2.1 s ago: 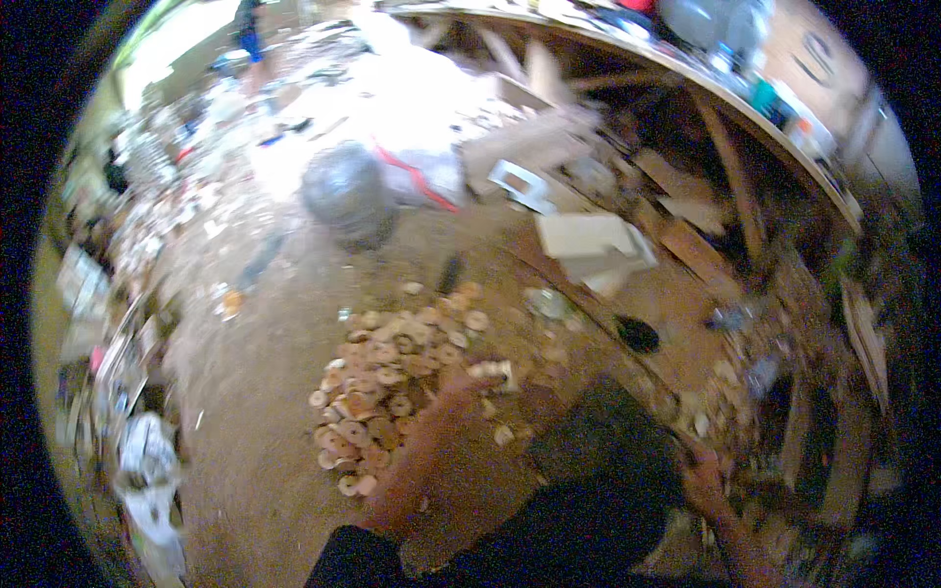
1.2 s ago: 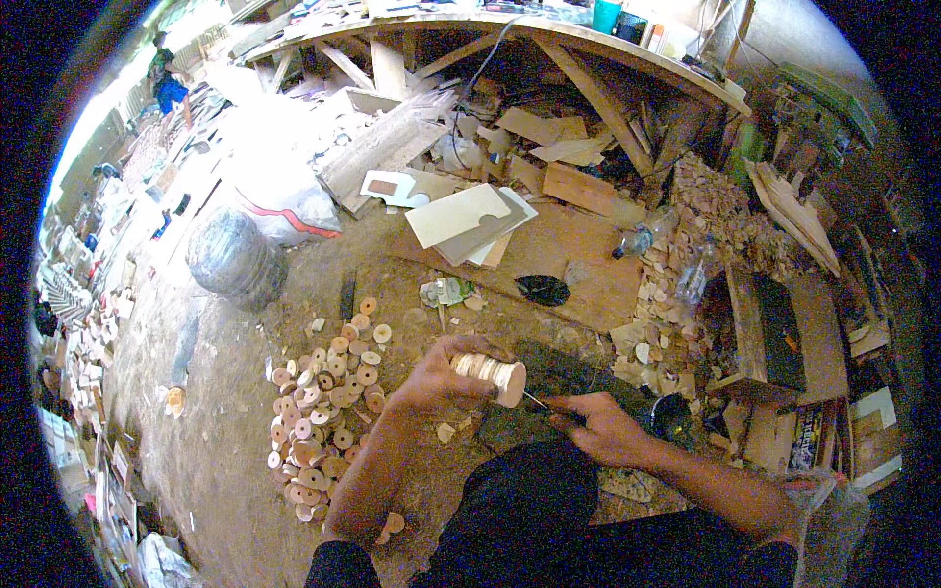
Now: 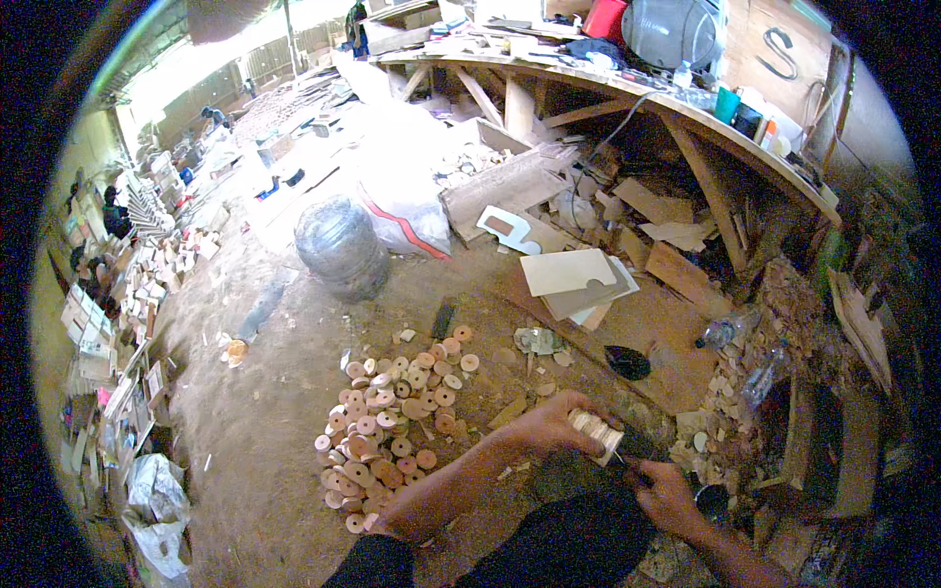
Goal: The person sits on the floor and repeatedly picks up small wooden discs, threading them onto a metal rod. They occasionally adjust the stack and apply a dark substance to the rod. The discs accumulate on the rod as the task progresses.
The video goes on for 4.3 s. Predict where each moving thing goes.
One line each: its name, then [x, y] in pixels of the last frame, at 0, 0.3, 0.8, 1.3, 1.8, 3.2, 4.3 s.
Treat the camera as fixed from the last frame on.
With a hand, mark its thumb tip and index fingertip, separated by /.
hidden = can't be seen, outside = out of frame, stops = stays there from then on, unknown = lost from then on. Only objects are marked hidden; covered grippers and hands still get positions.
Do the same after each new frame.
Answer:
thin metal rod: [620, 459] [622, 467] [615, 465] [617, 470] [625, 472] [619, 474] [656, 472]
stack of wooden discs: [595, 435] [600, 441] [593, 436] [597, 443] [601, 446] [605, 450] [647, 446]
left hand: [598, 453]/[608, 428] [601, 458]/[613, 433] [596, 448]/[607, 429] [597, 442]/[608, 425] [602, 444]/[617, 429] [612, 455]/[621, 437] [652, 456]/[662, 437]
right hand: [628, 483]/[623, 470] [635, 496]/[625, 482] [622, 481]/[620, 476] [622, 481]/[617, 472] [626, 485]/[618, 478] [623, 486]/[624, 481] [649, 474]/[650, 468]

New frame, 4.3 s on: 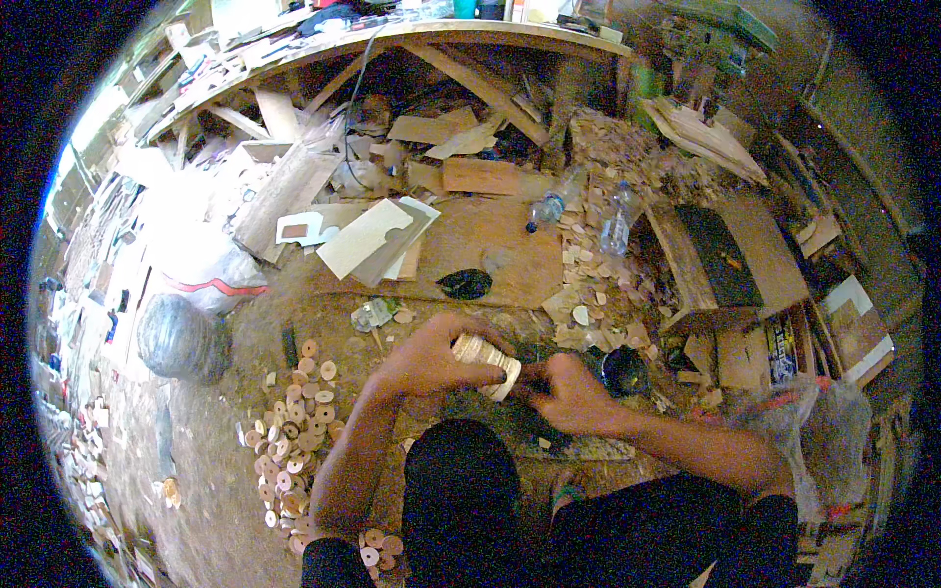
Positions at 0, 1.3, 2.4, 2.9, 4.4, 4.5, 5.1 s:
thin metal rod: [520, 382] [564, 401] [549, 362] [664, 402] hidden hidden [702, 136]
stack of wooden discs: [487, 366] [517, 363] [558, 372] [669, 407] hidden hidden hidden
left hand: [495, 374]/[499, 349] [524, 358]/[520, 341] [544, 344]/[558, 323] [591, 306]/[605, 326] [391, 359]/[376, 347] [394, 375]/[378, 360] [442, 388]/[418, 377]

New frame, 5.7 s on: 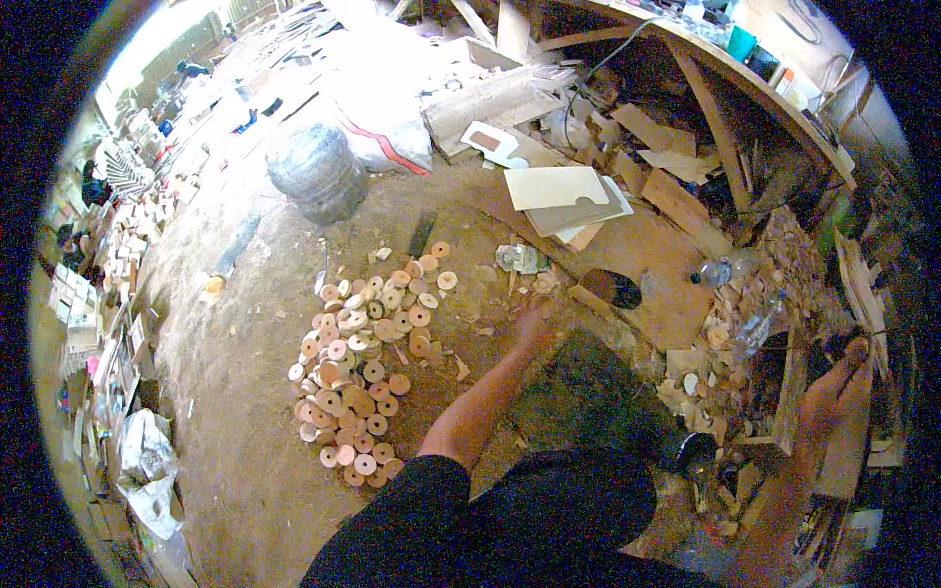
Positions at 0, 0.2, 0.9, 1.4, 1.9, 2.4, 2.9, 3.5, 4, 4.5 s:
thin metal rod: [875, 334] [827, 348] [837, 337] [842, 341] [825, 351] [810, 343] [824, 342] [822, 341] [821, 347] [808, 344]
left hand: [552, 332]/[542, 312] [460, 348]/[445, 326] [428, 349]/[408, 326] [434, 347]/[415, 324] [436, 322]/[437, 296] [432, 330]/[426, 306] [444, 358]/[447, 335] [429, 354]/[433, 334] [436, 340]/[435, 329] [422, 344]/[420, 327]
right hand: [857, 338]/[860, 337] [855, 340]/[860, 341] [850, 339]/[858, 332] [851, 342]/[858, 337] [862, 349]/[866, 345] [858, 341]/[843, 334] [855, 337]/[853, 333] [851, 339]/[853, 332] [851, 344]/[850, 338] [844, 340]/[834, 337]

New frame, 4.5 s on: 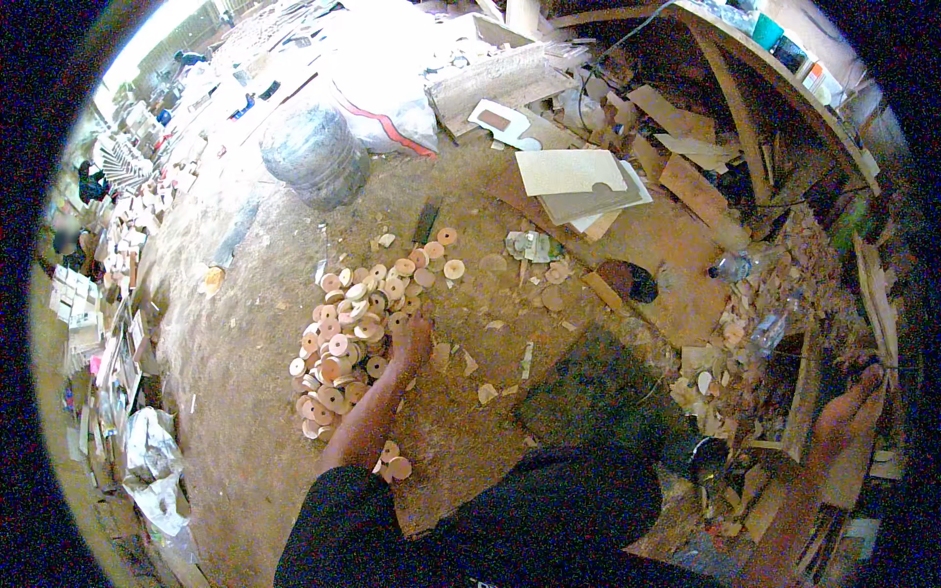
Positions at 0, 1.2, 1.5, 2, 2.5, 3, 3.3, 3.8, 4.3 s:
thin metal rod: [831, 360] [573, 254] [492, 357] [478, 352] [486, 361] [493, 367] [496, 363] [504, 360] [518, 350]
stack of wooden discs: hidden [402, 339] [380, 329] [359, 351] [416, 359] [440, 359] [445, 357] [454, 354] [501, 348]
left hand: [428, 334]/[426, 316] [415, 343]/[404, 323] [372, 339]/[376, 314] [355, 370]/[355, 320] [407, 367]/[403, 317] [408, 334]/[416, 310] [403, 321]/[412, 306] [404, 316]/[441, 307] [462, 327]/[479, 314]
right hand: [867, 361]/[856, 355] [659, 334]/[642, 297] [614, 371]/[571, 344] [600, 371]/[549, 343] [598, 387]/[551, 356] [603, 395]/[556, 366] [602, 398]/[559, 365] [607, 402]/[563, 366] [607, 397]/[573, 359]

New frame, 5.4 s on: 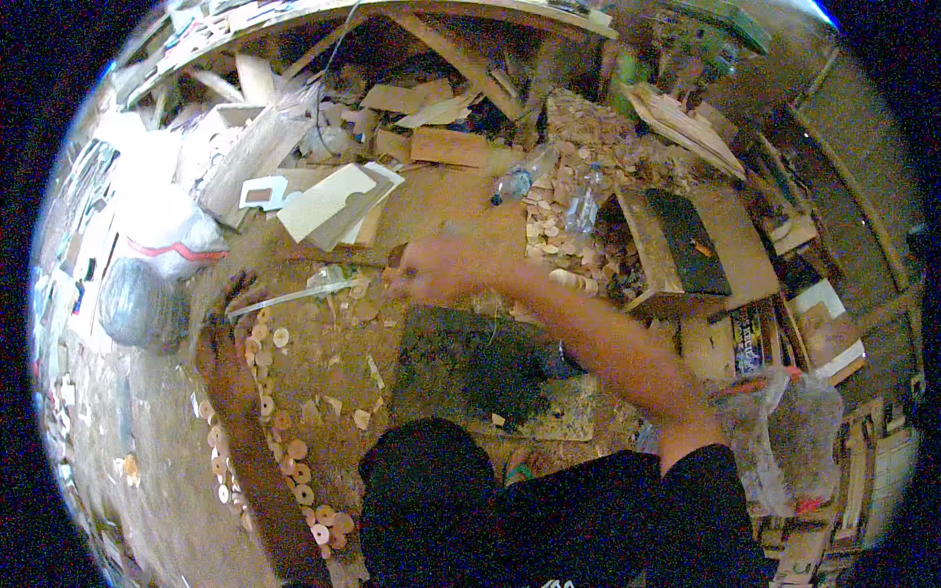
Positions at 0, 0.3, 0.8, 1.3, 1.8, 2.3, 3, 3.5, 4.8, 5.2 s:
thin metal rod: [301, 294] [424, 277] [384, 192] [394, 204] [403, 211] [394, 225] [392, 234] [390, 237] [378, 250] [375, 252]
left hand: [229, 326]/[226, 310] [284, 296]/[283, 267] [287, 401]/[281, 393] [365, 516]/[358, 497] [359, 514]/[348, 496] [328, 520]/[317, 506] [318, 524]/[301, 507] [318, 525]/[301, 515] [325, 534]/[308, 527] [328, 533]/[311, 522]
right hand: [401, 296]/[416, 293] [482, 299]/[490, 284] [413, 256]/[416, 257] [443, 269]/[444, 271] [449, 276]/[451, 276] [443, 284]/[443, 282] [442, 293]/[448, 297] [440, 296]/[447, 302] [440, 311]/[458, 309] [441, 307]/[455, 308]

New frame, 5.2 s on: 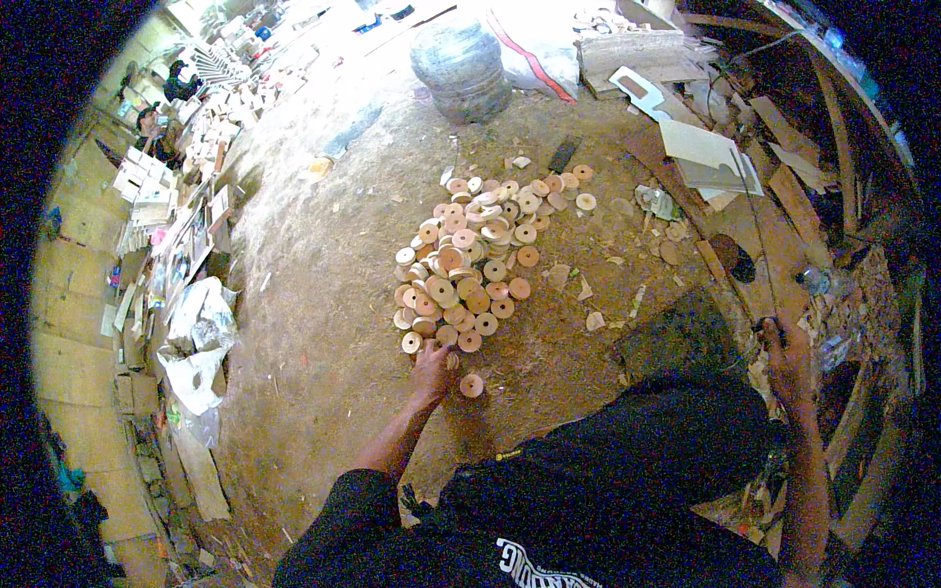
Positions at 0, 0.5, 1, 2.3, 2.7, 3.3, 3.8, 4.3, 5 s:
thin metal rod: [759, 235] [743, 241] [627, 274] [613, 295] [648, 289] [634, 231] hidden hidden hidden
stack of wooden discs: [445, 360] [444, 349] [476, 298] [605, 291] [637, 289] [821, 403] hidden hidden hidden
left hand: [454, 367]/[450, 346] [458, 364]/[458, 347] [477, 304]/[476, 283] [583, 290]/[606, 233] [621, 238]/[633, 212] [570, 242]/[574, 241] [475, 388]/[476, 364] [467, 348]/[470, 327] [469, 340]/[474, 316]
right hand: [768, 320]/[766, 329] [761, 324]/[760, 321] [707, 357]/[682, 304] [696, 357]/[674, 322] [701, 322]/[699, 275] [683, 326]/[677, 287] [695, 334]/[692, 287] [692, 338]/[686, 296] [690, 344]/[683, 306]

